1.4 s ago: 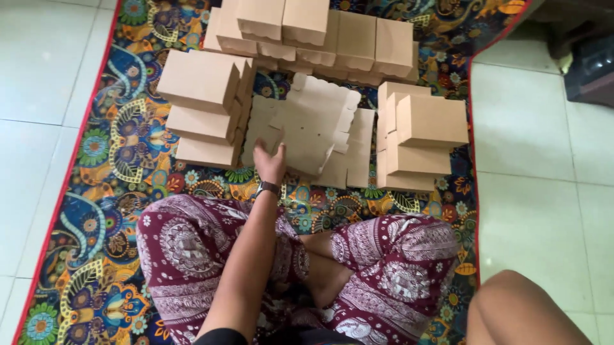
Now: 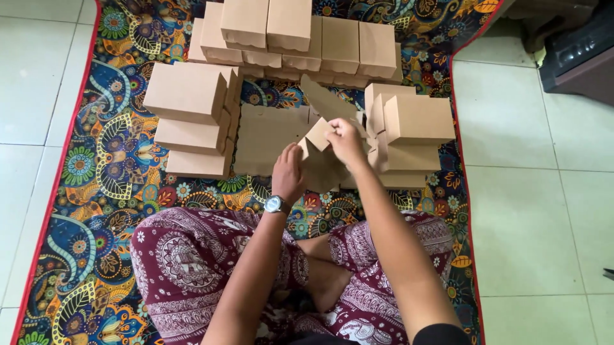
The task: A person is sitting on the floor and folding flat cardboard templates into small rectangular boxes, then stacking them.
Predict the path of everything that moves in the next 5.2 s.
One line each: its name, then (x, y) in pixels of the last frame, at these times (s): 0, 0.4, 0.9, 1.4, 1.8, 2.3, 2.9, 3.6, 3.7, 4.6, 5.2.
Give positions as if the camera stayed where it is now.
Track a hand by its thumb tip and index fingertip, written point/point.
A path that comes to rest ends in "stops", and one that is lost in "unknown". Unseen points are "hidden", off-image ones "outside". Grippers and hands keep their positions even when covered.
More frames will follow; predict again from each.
brown cardboard box template with scalloped edges: (332, 132) (336, 141) (328, 145) (327, 147) (328, 151) (302, 140) (287, 161) (288, 154) (290, 156) (289, 154) (314, 160)
left hand: (301, 170)/(300, 148) (303, 161)/(301, 157) (301, 159)/(300, 164) (306, 160)/(303, 165) (305, 162)/(301, 159) (278, 148)/(278, 148) (298, 151)/(294, 156) (317, 170)/(317, 164) (317, 170)/(318, 164) (316, 169)/(314, 161) (280, 152)/(259, 141)
right hand: (328, 133)/(328, 125) (316, 155)/(318, 152) (306, 164)/(306, 162) (309, 165)/(313, 156) (311, 166)/(306, 164) (331, 154)/(361, 144) (300, 187)/(307, 168) (324, 166)/(324, 168) (324, 167)/(323, 169) (322, 167)/(321, 167) (335, 169)/(342, 162)

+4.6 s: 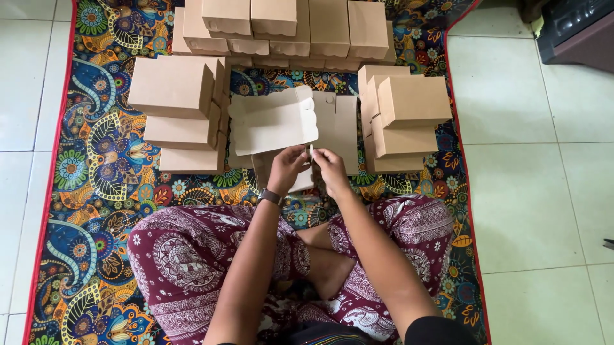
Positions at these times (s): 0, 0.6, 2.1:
brown cardboard box template with scalloped edges: (276, 142) (303, 146) (316, 147)
left hand: (305, 155)/(303, 147) (267, 140)/(244, 129) (304, 145)/(304, 145)
right hand: (311, 153)/(310, 153) (325, 154)/(331, 146) (310, 148)/(309, 149)

